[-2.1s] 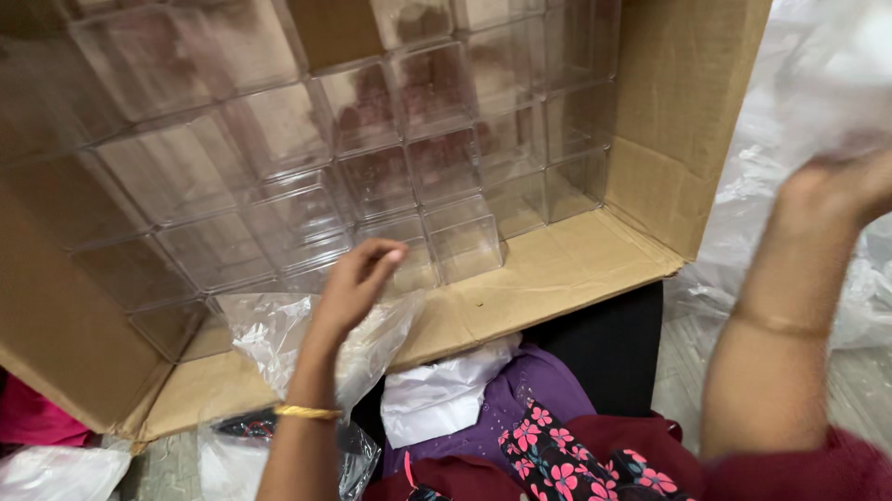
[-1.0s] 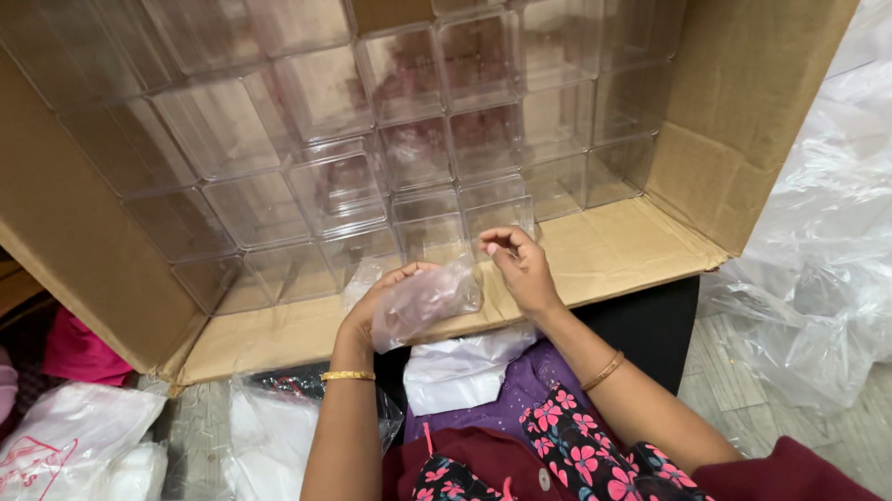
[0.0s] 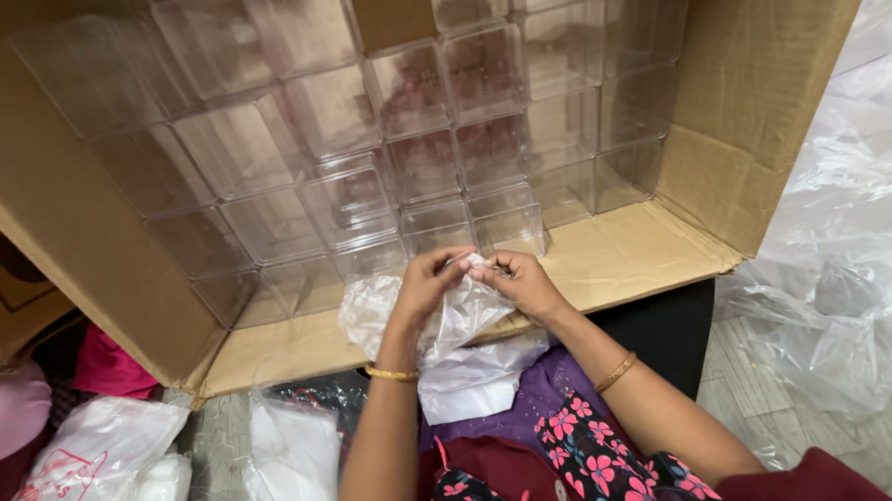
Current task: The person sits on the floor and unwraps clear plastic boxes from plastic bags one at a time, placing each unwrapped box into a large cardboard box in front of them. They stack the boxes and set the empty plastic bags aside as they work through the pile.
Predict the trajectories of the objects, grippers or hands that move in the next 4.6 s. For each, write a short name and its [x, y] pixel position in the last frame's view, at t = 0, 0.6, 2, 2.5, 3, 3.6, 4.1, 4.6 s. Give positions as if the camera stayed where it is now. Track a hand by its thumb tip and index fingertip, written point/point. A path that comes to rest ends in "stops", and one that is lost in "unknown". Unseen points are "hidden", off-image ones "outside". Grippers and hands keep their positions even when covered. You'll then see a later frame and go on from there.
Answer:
clear plastic box: [509, 232] [509, 232] [509, 232] [476, 248] [451, 283] [437, 266] [444, 273] [448, 278]
clear plastic bag: [425, 309] [428, 311] [487, 261] [260, 235] [358, 238] [369, 257] [378, 253] [384, 252]
left hand: [467, 264]/[472, 250] [419, 259]/[429, 279] [455, 214]/[466, 215] [250, 252]/[210, 224] [431, 291]/[406, 229] [393, 272]/[410, 234] [405, 267]/[429, 236] [407, 264]/[442, 244]
right hand: [477, 274]/[475, 278] [485, 290]/[493, 306] [552, 207]/[538, 202] [517, 247]/[511, 250] [482, 306]/[482, 302] [497, 228]/[490, 181] [504, 264]/[503, 239] [476, 329]/[473, 223]

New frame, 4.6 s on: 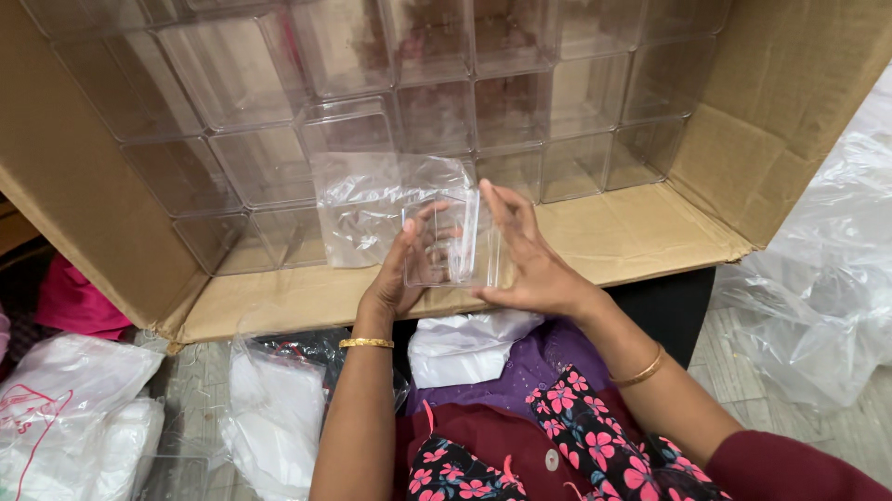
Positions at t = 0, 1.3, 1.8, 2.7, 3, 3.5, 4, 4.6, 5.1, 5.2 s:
clear plastic bag: [387, 206] [382, 212] [384, 204] [422, 184] [437, 188] [527, 262] [510, 301] [507, 303] [502, 298] [501, 295]
left hand: [409, 222]/[445, 206] [413, 224]/[442, 206] [407, 222]/[434, 201] [433, 251]/[429, 202] [442, 244]/[435, 213] [417, 232]/[416, 212] [435, 241]/[425, 219] [407, 231]/[411, 214] [423, 229]/[407, 200] [426, 231]/[405, 197]
right hand: [475, 295]/[486, 184] [469, 303]/[454, 192] [468, 290]/[452, 188] [492, 244]/[487, 194] [509, 219]/[496, 208] [544, 213]/[541, 193] [479, 264]/[478, 215] [463, 280]/[463, 228] [467, 269]/[476, 220] [469, 264]/[483, 211]

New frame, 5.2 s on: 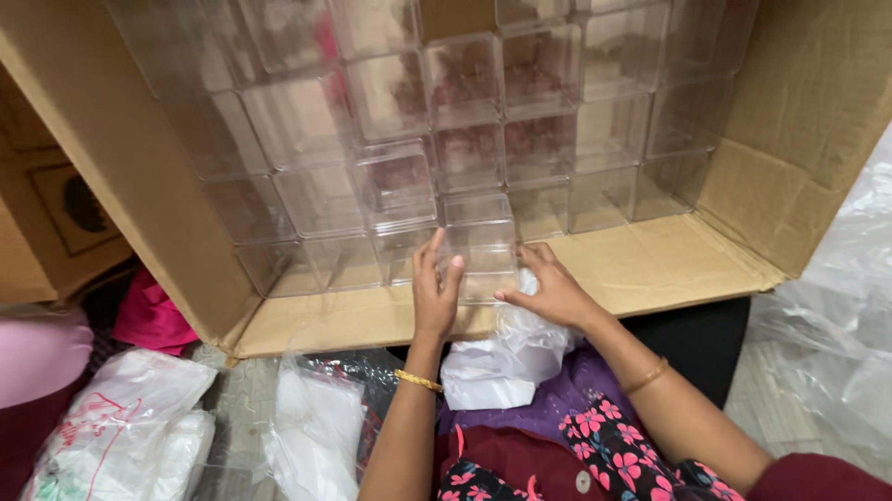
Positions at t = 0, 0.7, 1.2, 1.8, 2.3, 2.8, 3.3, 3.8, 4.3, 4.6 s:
left hand: [460, 260]/[440, 229] [470, 265]/[445, 234] [464, 255]/[444, 231] [457, 254]/[443, 233] [483, 268]/[445, 236] [489, 279]/[448, 242] [487, 279]/[452, 242] [487, 278]/[454, 241] [489, 280]/[449, 240] [445, 260]/[437, 245]
right hand: [500, 292]/[514, 242] [510, 276]/[522, 224] [509, 271]/[517, 222] [504, 271]/[514, 225] [509, 272]/[518, 229] [503, 284]/[517, 226] [504, 281]/[516, 225] [507, 273]/[516, 225] [509, 274]/[521, 226] [561, 266]/[562, 231]

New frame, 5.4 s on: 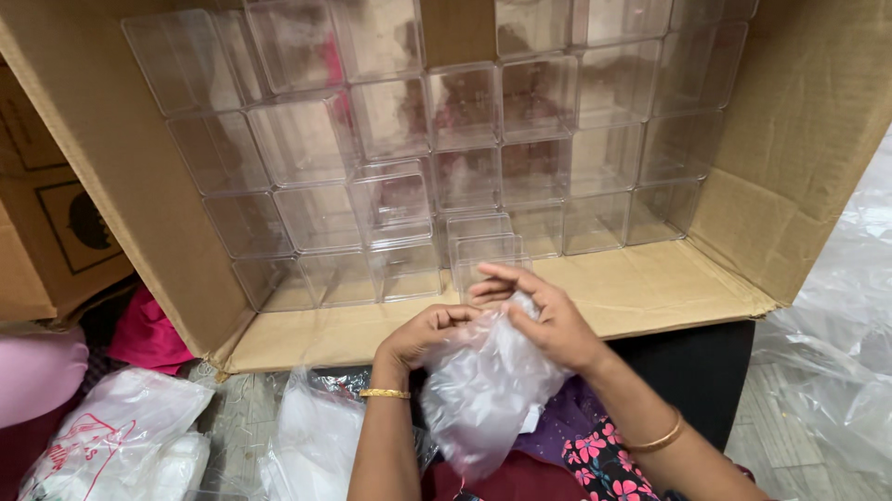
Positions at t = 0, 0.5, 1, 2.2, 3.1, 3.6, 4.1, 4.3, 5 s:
clear plastic box: [488, 264] [488, 264] [488, 264] [488, 264] [503, 289] [530, 321] [558, 304] [548, 354] outside
clear plastic bag: [488, 387] [487, 373] [517, 382] [495, 383] [505, 346] [539, 359] [550, 325] [536, 370] outside
left hand: [468, 332]/[493, 318] [458, 344]/[465, 346] [461, 406]/[493, 409] [455, 313]/[458, 313] [452, 261]/[442, 248] [476, 303]/[487, 312] [475, 259]/[484, 272] [509, 251]/[515, 256] [473, 279]/[478, 278]
right hand: [506, 309]/[484, 267] [534, 293]/[515, 256] [533, 283]/[525, 266] [549, 285]/[536, 285] [546, 257]/[532, 231] [550, 279]/[544, 283] [596, 251]/[571, 231] [576, 284]/[536, 296] outside

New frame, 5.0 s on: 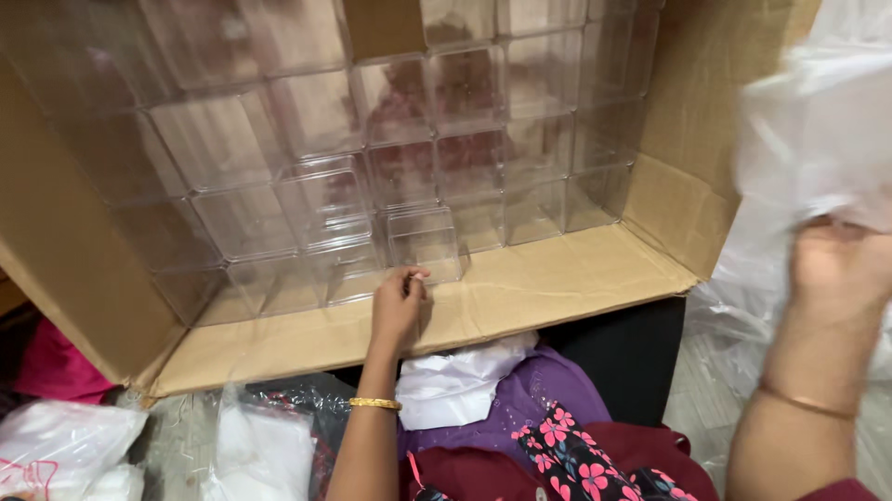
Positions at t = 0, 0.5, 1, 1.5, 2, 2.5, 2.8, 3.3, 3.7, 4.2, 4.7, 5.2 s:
stack of white plastic bags: [453, 387] [453, 387] [453, 387] [446, 368] [459, 365] [470, 338] [476, 343] [487, 362] [440, 344] [427, 332] [360, 313] [246, 327]
thin plastic strip: hidden hidden hidden hidden hidden [419, 419] hidden hidden hidden [505, 349] [463, 370] [661, 320]
left hand: [419, 273]/[425, 272] [418, 275]/[426, 273] [414, 274]/[423, 274] [382, 367]/[371, 386] [437, 362]/[422, 364] [437, 310]/[447, 311] [451, 316]/[459, 323] [475, 343]/[478, 335] [414, 314]/[421, 302] [380, 305]/[388, 294] [280, 328]/[292, 311] [187, 358]/[193, 333]
right hand: [891, 183]/[845, 158] [813, 180]/[789, 176] [447, 406]/[439, 388] [445, 411]/[443, 407] [474, 412]/[460, 408] [435, 465]/[424, 451] [452, 407]/[432, 392] [444, 454]/[422, 435] [494, 418]/[475, 412] [499, 392]/[487, 379] [500, 406]/[498, 404] [698, 346]/[695, 347]

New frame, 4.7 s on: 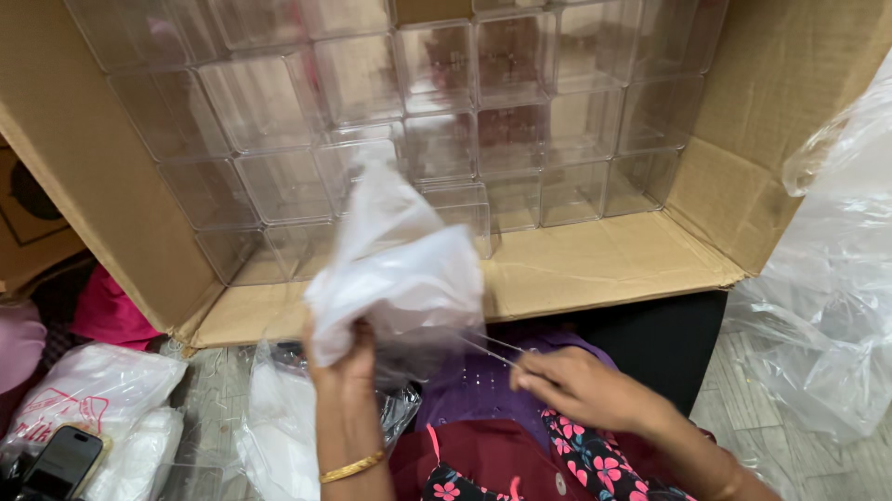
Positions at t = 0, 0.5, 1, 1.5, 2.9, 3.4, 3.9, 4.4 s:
stack of white plastic bags: [397, 285] [290, 289] [416, 329] [414, 326] [506, 244] [495, 247] [488, 245] [496, 246]
thin plastic strip: [491, 349] [698, 316] hidden hidden hidden hidden hidden hidden
clear plastic bag: hidden hidden hidden hidden [350, 331] [392, 290] [377, 277] [377, 277]
left hand: [313, 295]/[325, 279] [227, 317]/[232, 294] [392, 298]/[388, 296] [379, 300]/[367, 308] [307, 284]/[284, 256] [379, 243]/[371, 207] [334, 286]/[328, 274] [453, 226]/[452, 210]
right hand: [525, 388]/[523, 386] [736, 346]/[731, 347] [582, 353]/[580, 305] [490, 383]/[483, 343] [550, 228]/[537, 206] [548, 235]/[538, 231] [538, 239]/[532, 229] [538, 239]/[531, 228]

